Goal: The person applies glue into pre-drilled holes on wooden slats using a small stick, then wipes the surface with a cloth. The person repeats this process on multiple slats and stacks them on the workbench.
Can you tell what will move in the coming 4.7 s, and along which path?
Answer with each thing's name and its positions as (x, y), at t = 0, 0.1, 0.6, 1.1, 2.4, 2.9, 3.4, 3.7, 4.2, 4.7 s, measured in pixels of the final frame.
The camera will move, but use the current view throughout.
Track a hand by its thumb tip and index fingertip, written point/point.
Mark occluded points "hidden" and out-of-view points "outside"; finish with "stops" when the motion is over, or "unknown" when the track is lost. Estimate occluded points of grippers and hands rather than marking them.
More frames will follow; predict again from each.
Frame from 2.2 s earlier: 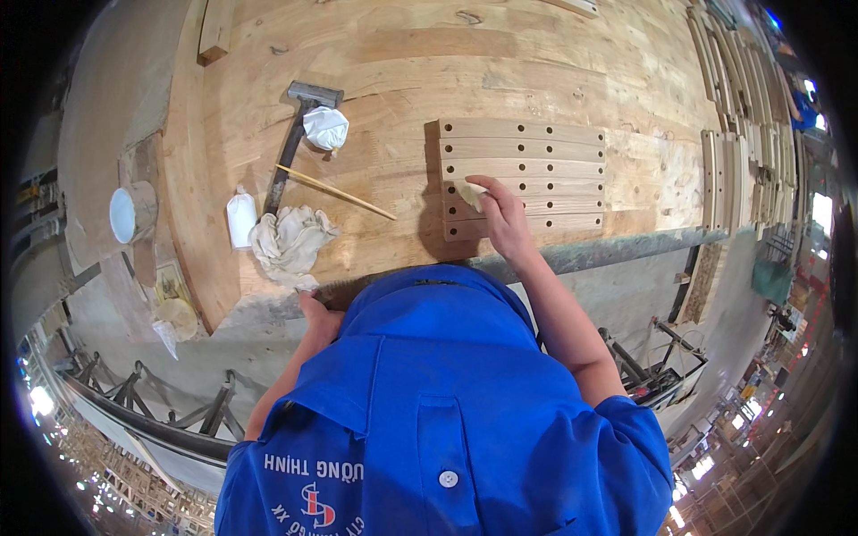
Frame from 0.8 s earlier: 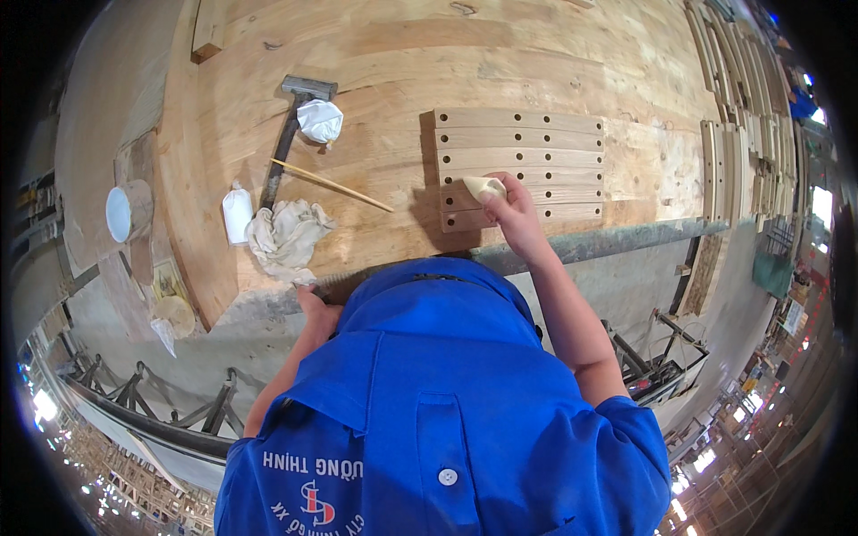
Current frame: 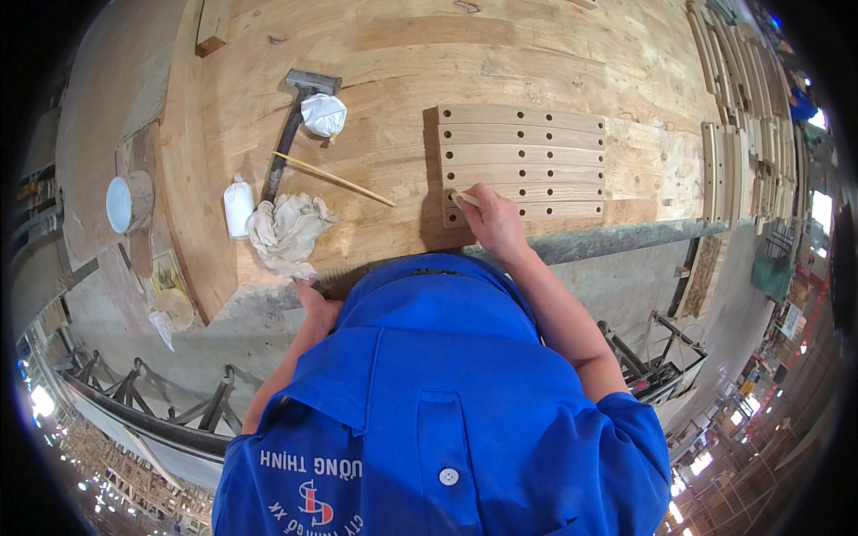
small cream glue piping bag: (465, 200) (465, 199) (486, 202) (466, 220) (523, 159) (526, 121) (524, 119) (531, 119) (529, 137) (534, 146)
right hand: (460, 202)/(469, 198) (462, 200)/(468, 194) (488, 200)/(481, 186) (464, 223)/(471, 209) (528, 162)/(523, 146) (529, 122)/(532, 112) (525, 117)/(527, 114) (528, 119)/(532, 111) (527, 135)/(530, 132) (531, 144)/(533, 137)

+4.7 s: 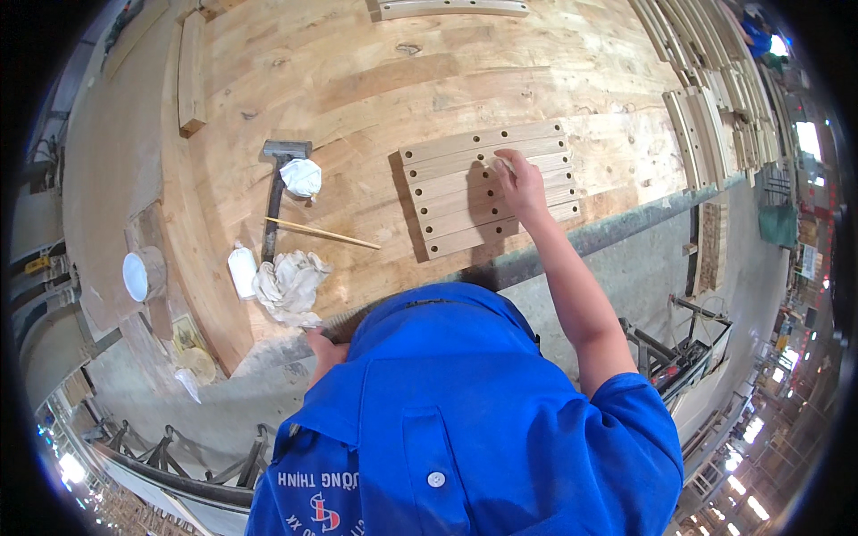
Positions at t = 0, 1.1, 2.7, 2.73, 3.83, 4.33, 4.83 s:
small cream glue piping bag: (499, 165) (505, 194) (518, 232) (518, 232) (515, 229) (541, 152) (521, 134)
right hand: (495, 164)/(497, 157) (501, 192)/(501, 184) (510, 231)/(512, 223) (509, 231)/(511, 224) (509, 228)/(512, 221) (533, 147)/(531, 144) (514, 129)/(518, 126)

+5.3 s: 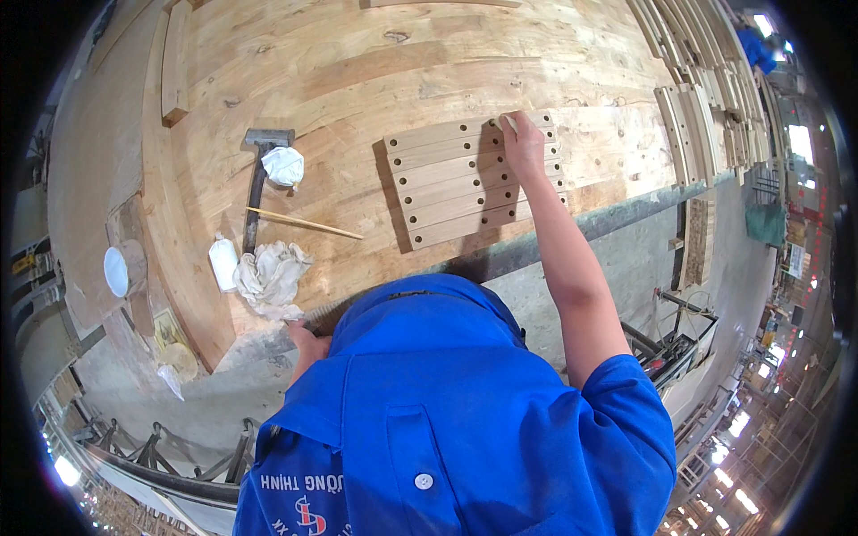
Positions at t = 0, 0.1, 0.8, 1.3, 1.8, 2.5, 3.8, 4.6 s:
small cream glue piping bag: (507, 122) (511, 124) (509, 142) (520, 160) (515, 160) (516, 175) (529, 211) (556, 189)
right hand: (500, 116)/(507, 115) (504, 117)/(510, 115) (503, 136)/(509, 133) (512, 154)/(516, 150) (511, 155)/(515, 146) (510, 172)/(516, 167) (521, 207)/(525, 202) (567, 173)/(551, 180)

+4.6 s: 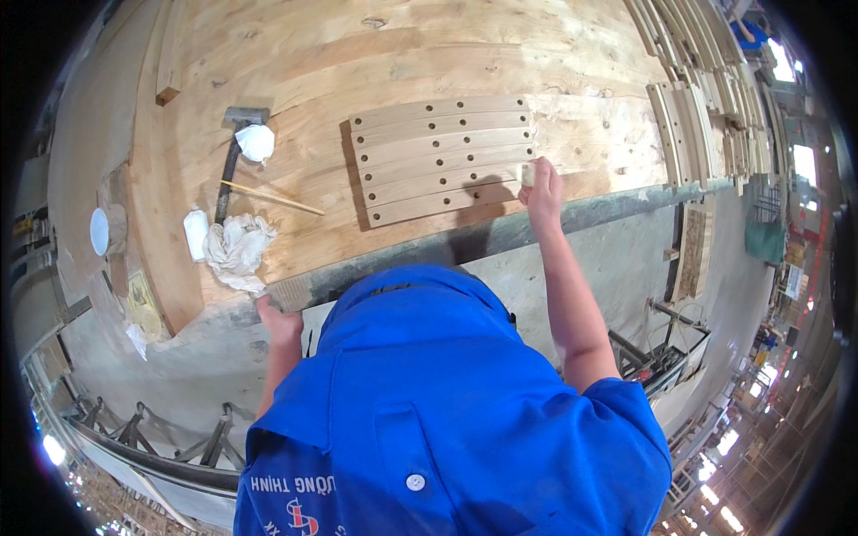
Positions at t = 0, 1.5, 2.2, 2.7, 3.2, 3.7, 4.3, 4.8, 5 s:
small cream glue piping bag: (528, 174) (528, 102) (535, 102) (533, 118) (532, 118) (533, 132) (541, 148) (534, 151) (543, 157)
left hand: (267, 290)/(270, 277) (258, 299)/(270, 318) stops
right hand: (540, 157)/(524, 165) (525, 98)/(521, 97) (528, 101)/(531, 93) (527, 114)/(525, 115) (527, 116)/(527, 112) (530, 127)/(527, 126) (532, 146)/(533, 145) (532, 149)/(532, 145) (537, 153)/(537, 149)

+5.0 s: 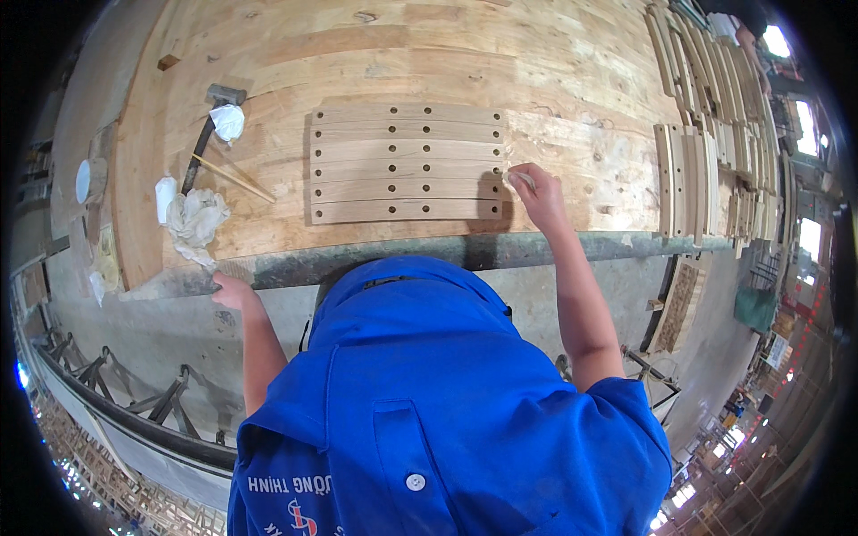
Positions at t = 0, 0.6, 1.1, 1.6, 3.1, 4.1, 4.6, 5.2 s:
small cream glue piping bag: (516, 180) (510, 190) (515, 204) (509, 209) (517, 218) (416, 182) (233, 226) hidden
thin wooden stick: (233, 178) (233, 178) (233, 178) (233, 178) (233, 178) (233, 178) (233, 178) (313, 110)
left hand: (213, 270)/(223, 290) (213, 270)/(223, 290) (212, 269)/(222, 289) (213, 268)/(221, 287) (222, 269)/(240, 278) (239, 274)/(249, 284) (257, 285)/(255, 293) (276, 190)/(273, 184)
right hand: (510, 174)/(512, 171) (505, 186)/(508, 184) (511, 200)/(514, 198) (506, 205)/(511, 203) (515, 209)/(520, 212) (410, 189)/(413, 184) (245, 176)/(239, 158) (309, 118)/(306, 112)

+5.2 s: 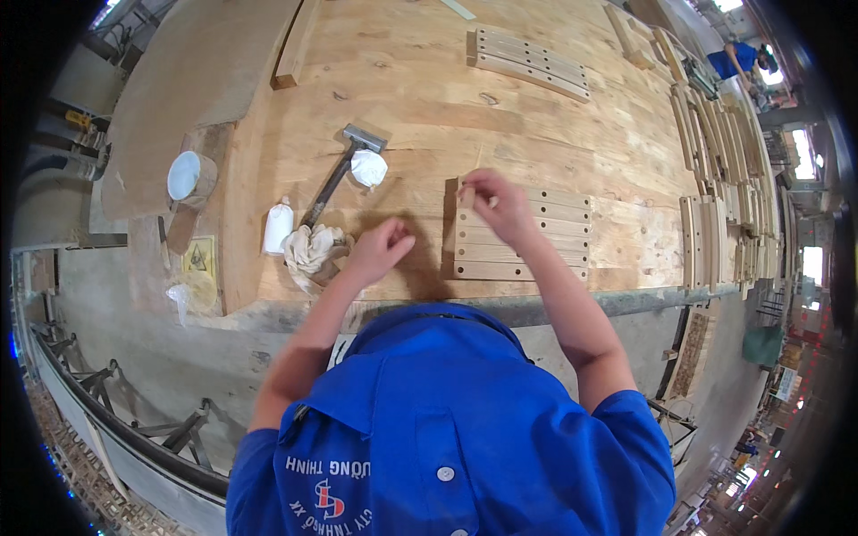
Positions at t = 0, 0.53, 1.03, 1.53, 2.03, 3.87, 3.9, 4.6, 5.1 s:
thin wooden stick: (476, 181) (497, 166) (490, 170) (496, 167) (495, 170) (486, 208) (485, 208) (488, 199) (500, 204)
left hand: (410, 242)/(401, 235) (461, 201)/(462, 168) (462, 202)/(463, 174) (463, 200)/(462, 172) (463, 201)/(462, 171) (455, 234)/(460, 174) stops
right hand: (470, 186)/(465, 180) (482, 166)/(484, 170) (475, 174)/(480, 172) (477, 171)/(483, 174) (480, 170)/(484, 169) (472, 210)/(475, 208) (469, 211)/(473, 208) (474, 203)/(476, 200) (485, 205)/(488, 205)

